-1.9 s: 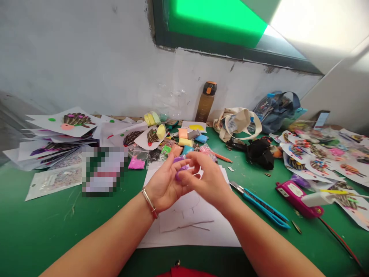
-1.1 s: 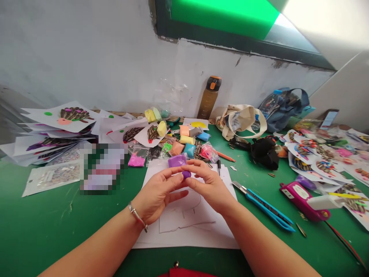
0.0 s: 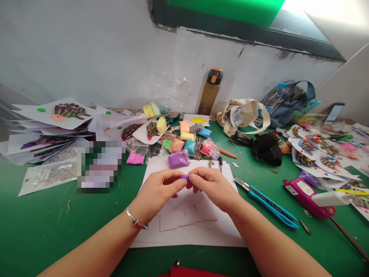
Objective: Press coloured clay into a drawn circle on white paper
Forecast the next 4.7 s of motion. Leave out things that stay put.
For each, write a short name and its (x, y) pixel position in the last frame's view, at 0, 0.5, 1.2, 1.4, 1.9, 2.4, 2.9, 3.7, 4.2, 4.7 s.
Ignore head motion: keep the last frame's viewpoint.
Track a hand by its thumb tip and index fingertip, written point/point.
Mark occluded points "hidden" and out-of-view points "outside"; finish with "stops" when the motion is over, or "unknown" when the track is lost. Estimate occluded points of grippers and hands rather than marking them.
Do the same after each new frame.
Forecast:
flattened piece of purple clay: (186, 178) (186, 180) (190, 181) (188, 182) (188, 181) (187, 180) (188, 185) (189, 185) (190, 182) (189, 187)
left hand: (189, 180)/(191, 181) (188, 179)/(188, 184) (191, 178)/(189, 176) (190, 178)/(188, 185) (189, 177)/(186, 187) (190, 181)/(187, 184) (188, 175)/(187, 173) (192, 183)/(189, 176) (191, 181)/(188, 181) (190, 177)/(190, 186)
right hand: (189, 176)/(186, 181) (186, 181)/(188, 187) (189, 174)/(190, 179) (188, 177)/(187, 171) (186, 187)/(185, 184) (189, 184)/(188, 185) (189, 179)/(192, 186) (189, 174)/(189, 181) (188, 188)/(192, 191) (187, 179)/(191, 187)

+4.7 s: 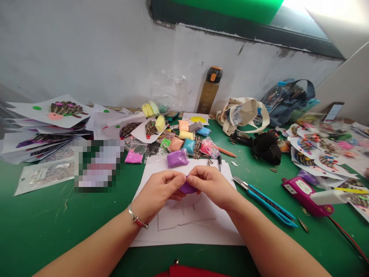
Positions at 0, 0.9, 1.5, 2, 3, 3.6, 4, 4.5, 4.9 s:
flattened piece of purple clay: (187, 186) (184, 182) (185, 184) (184, 187) (181, 200) stops
left hand: (189, 176)/(188, 185) (184, 173)/(183, 182) (185, 174)/(184, 185) (182, 183)/(182, 190) (175, 192)/(170, 200) (176, 187)/(167, 197) (177, 187)/(168, 197) (176, 197)/(171, 197) (173, 199)/(171, 197)
right hand: (185, 178)/(190, 186) (182, 184)/(183, 188) (188, 182)/(190, 188) (189, 182)/(190, 188) (182, 195)/(185, 202) (180, 195)/(183, 202) (181, 195)/(184, 202) (183, 194)/(185, 202) (186, 193)/(187, 199)

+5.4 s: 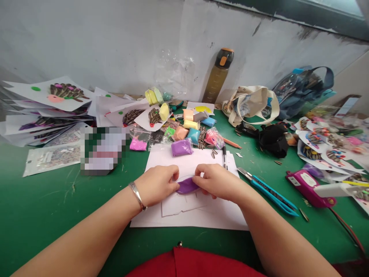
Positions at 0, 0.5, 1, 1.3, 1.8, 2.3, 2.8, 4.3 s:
right hand: (196, 178)/(198, 183) (210, 177)/(201, 178) (211, 189)/(196, 183) (212, 188)/(199, 183) (216, 185)/(201, 180) (214, 185)/(198, 180) (214, 184)/(198, 177) (210, 185)/(191, 178)

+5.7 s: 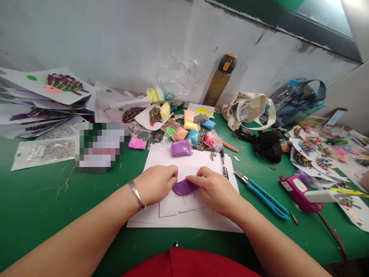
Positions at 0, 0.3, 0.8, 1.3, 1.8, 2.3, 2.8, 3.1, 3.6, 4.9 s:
right hand: (203, 185)/(185, 180) (205, 186)/(185, 180) (205, 184)/(187, 177) (207, 184)/(190, 177) (212, 184)/(195, 179) (208, 184)/(191, 177) (205, 185)/(188, 180) (201, 188)/(184, 183) (201, 187)/(183, 181) (204, 185)/(187, 177)

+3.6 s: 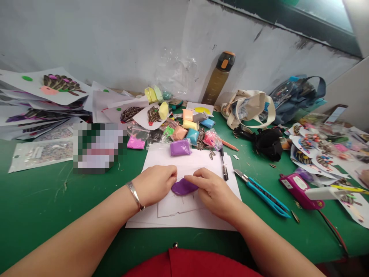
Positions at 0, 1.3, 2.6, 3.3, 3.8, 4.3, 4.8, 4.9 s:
right hand: (201, 187)/(182, 180) (204, 185)/(186, 176) (210, 184)/(193, 180) (214, 198)/(197, 187) (212, 197)/(196, 189) stops

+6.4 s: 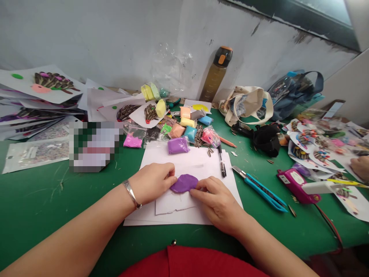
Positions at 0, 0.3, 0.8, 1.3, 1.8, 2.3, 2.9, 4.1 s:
right hand: (204, 196)/(188, 192) (200, 197)/(184, 193) (201, 198)/(185, 193) (202, 198)/(185, 193) (196, 200)/(180, 196) (200, 198)/(183, 193) (193, 202)/(177, 194) (182, 208)/(173, 196)

